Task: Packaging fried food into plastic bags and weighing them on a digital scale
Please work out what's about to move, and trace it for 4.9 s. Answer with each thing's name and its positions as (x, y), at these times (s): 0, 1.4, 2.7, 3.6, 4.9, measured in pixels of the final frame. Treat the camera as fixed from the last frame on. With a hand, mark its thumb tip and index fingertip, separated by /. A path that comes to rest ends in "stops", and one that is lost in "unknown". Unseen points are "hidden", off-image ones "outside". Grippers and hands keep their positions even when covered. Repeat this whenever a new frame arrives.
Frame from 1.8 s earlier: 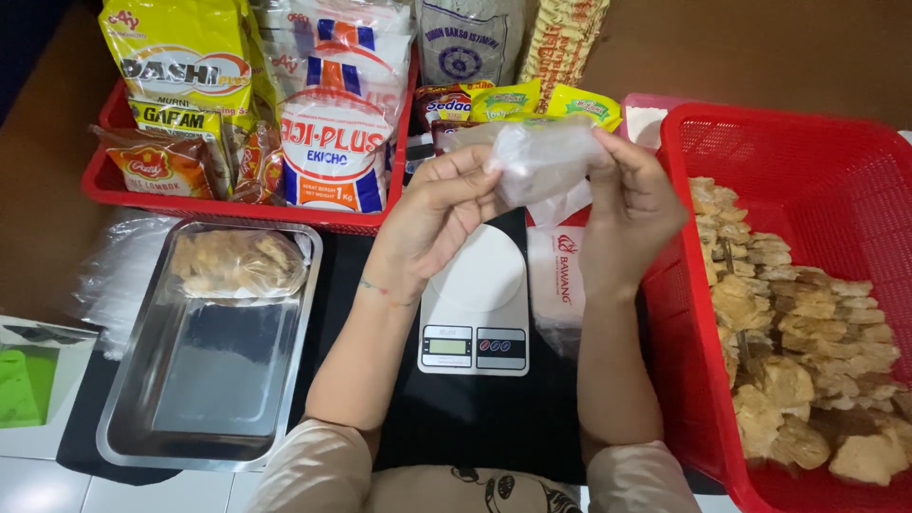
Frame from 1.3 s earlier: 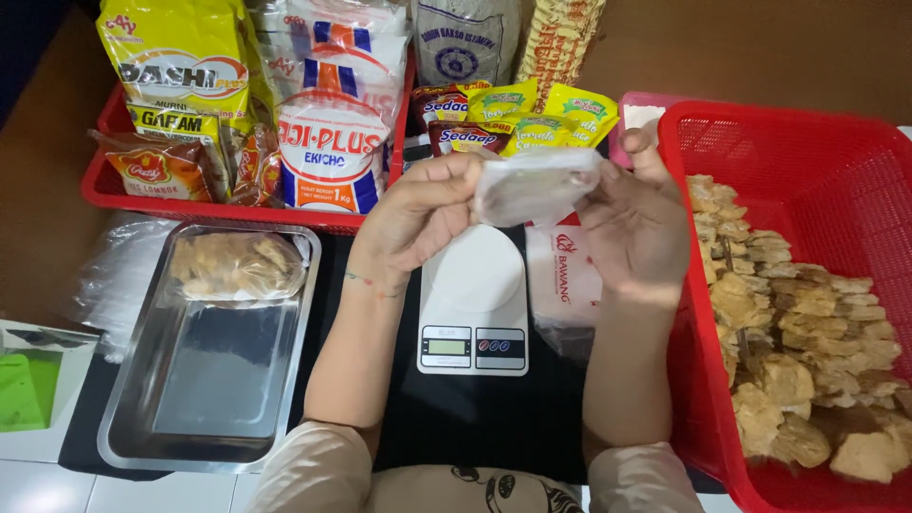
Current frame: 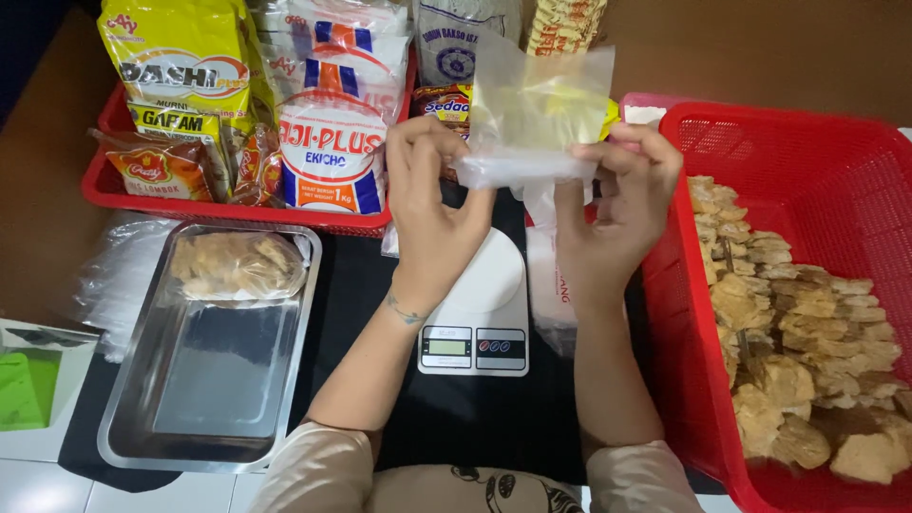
small clear plastic bag: (536, 121) (564, 120) (530, 172) (528, 160) (531, 170)
left hand: (479, 155)/(465, 160) (499, 163)/(495, 164) (467, 152)/(478, 128) (490, 171)/(457, 118) (458, 168)/(465, 168)
right hand: (567, 160)/(584, 153) (625, 157)/(632, 169) (591, 171)/(610, 126) (545, 178)/(580, 139) (584, 179)/(601, 174)

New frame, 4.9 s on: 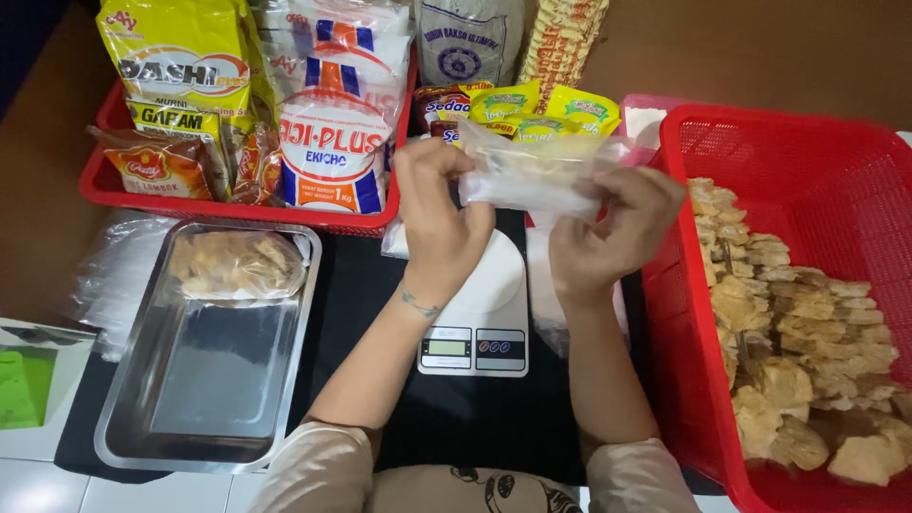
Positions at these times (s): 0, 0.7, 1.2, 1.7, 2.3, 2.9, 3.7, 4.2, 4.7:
small clear plastic bag: (534, 171) (545, 171) (576, 164) (543, 162) (529, 161) (526, 161) (530, 158) (523, 154) (498, 242)
left hand: (460, 169)/(468, 168) (469, 163)/(484, 160) (541, 191)/(556, 200) (502, 164)/(537, 154) (483, 175)/(524, 139) (476, 172)/(516, 137) (486, 178)/(523, 136) (470, 171)/(501, 125) (475, 251)/(492, 223)
right hand: (587, 181)/(604, 176) (616, 161)/(643, 174) (627, 134)/(649, 133) (558, 159)/(549, 159) (533, 176)/(545, 138) (534, 173)/(546, 135) (519, 171)/(552, 134) (505, 181)/(539, 132) (519, 245)/(513, 229)

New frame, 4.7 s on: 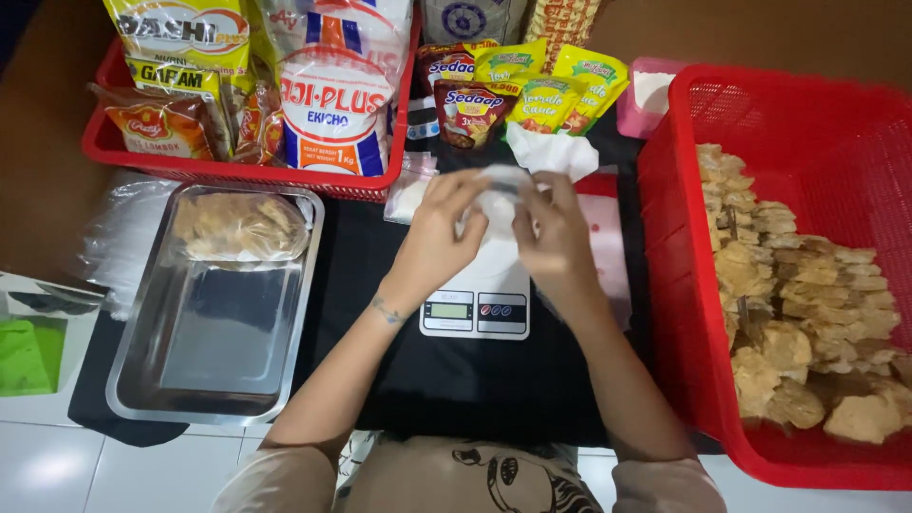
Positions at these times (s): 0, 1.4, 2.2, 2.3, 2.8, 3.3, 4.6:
small clear plastic bag: (500, 202) (480, 230) (490, 231) stops
left hand: (477, 210)/(494, 182) (453, 236)/(475, 214) (451, 239)/(477, 220) stops
right hand: (521, 206)/(515, 190) (488, 228)/(486, 217) (802, 380)/(771, 353) (860, 318)/(864, 318) (821, 266)/(831, 257) (794, 271)/(838, 281) (841, 254)/(868, 284)

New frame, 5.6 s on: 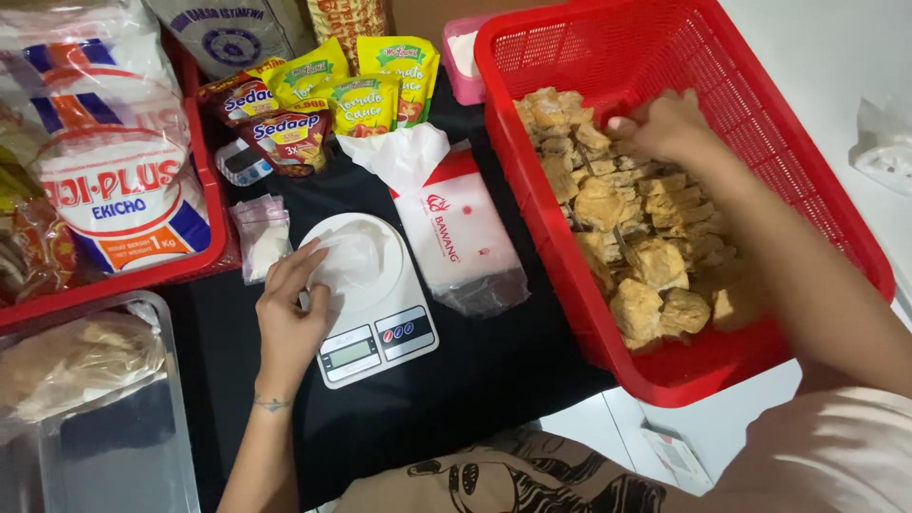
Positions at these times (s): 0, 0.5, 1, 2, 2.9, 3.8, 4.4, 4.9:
small clear plastic bag: (351, 259) (351, 259) (352, 260) (341, 266) (331, 265) (330, 264) (323, 266) (338, 261)
square fried tofu piece: hidden (599, 144) (595, 156) (526, 173) (297, 190) (317, 252) (325, 272) (343, 270)
left hand: (314, 286)/(329, 253) (315, 284)/(328, 251) (316, 286)/(328, 252) (310, 290)/(317, 252) (299, 288)/(309, 250) (313, 283)/(314, 246) (315, 288)/(316, 246) (319, 289)/(323, 243)
right hand: (612, 136)/(627, 135) (604, 150)/(620, 127) (607, 159)/(622, 145) (547, 174)/(549, 150) (301, 171)/(307, 160) (332, 256)/(332, 244) (340, 272)/(336, 263) (372, 275)/(346, 258)

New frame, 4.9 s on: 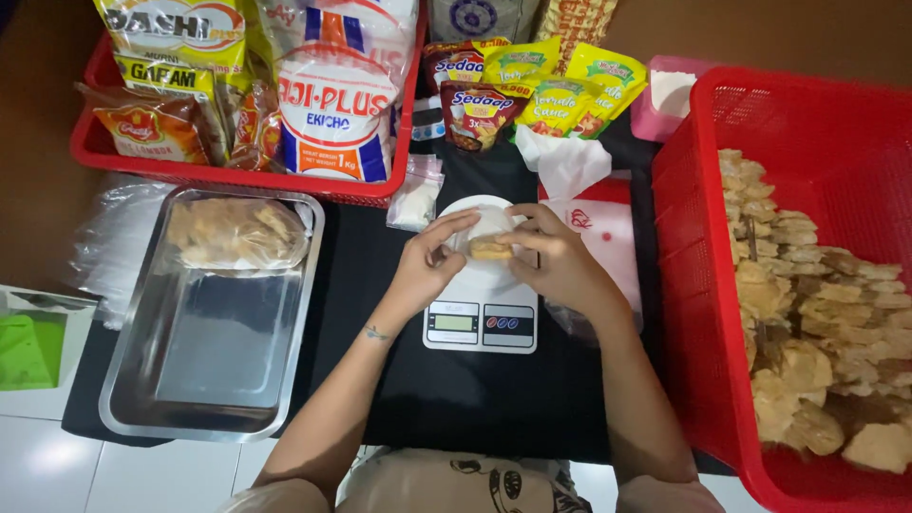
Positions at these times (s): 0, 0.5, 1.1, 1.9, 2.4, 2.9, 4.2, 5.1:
right hand: (511, 264)/(498, 240) (494, 248)/(493, 230) (493, 268)/(493, 241) (503, 258)/(496, 242) (563, 308)/(567, 285) (874, 358)/(905, 356) (816, 312)/(850, 323) (809, 304)/(859, 330)

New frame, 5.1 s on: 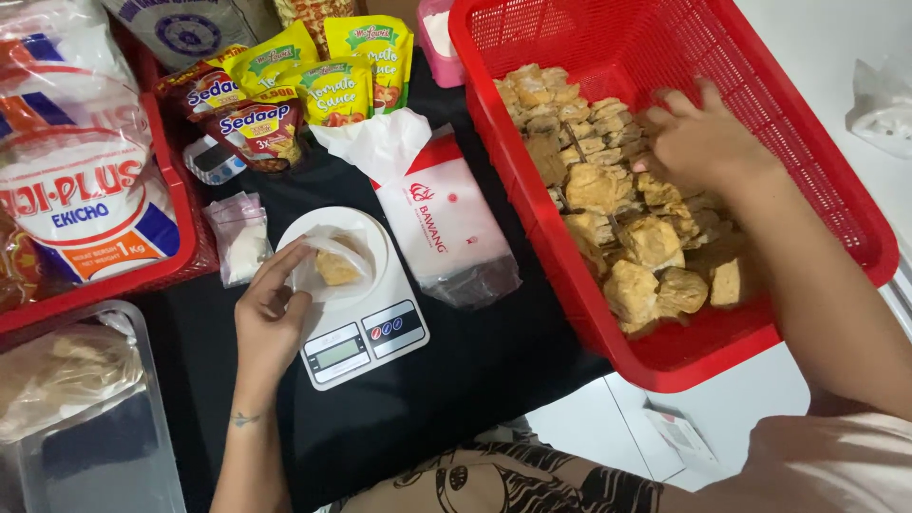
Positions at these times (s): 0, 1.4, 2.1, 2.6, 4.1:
right hand: (637, 179)/(685, 183) (634, 166)/(684, 177) (661, 96)/(687, 104) (657, 135)/(700, 133) (688, 108)/(717, 101)

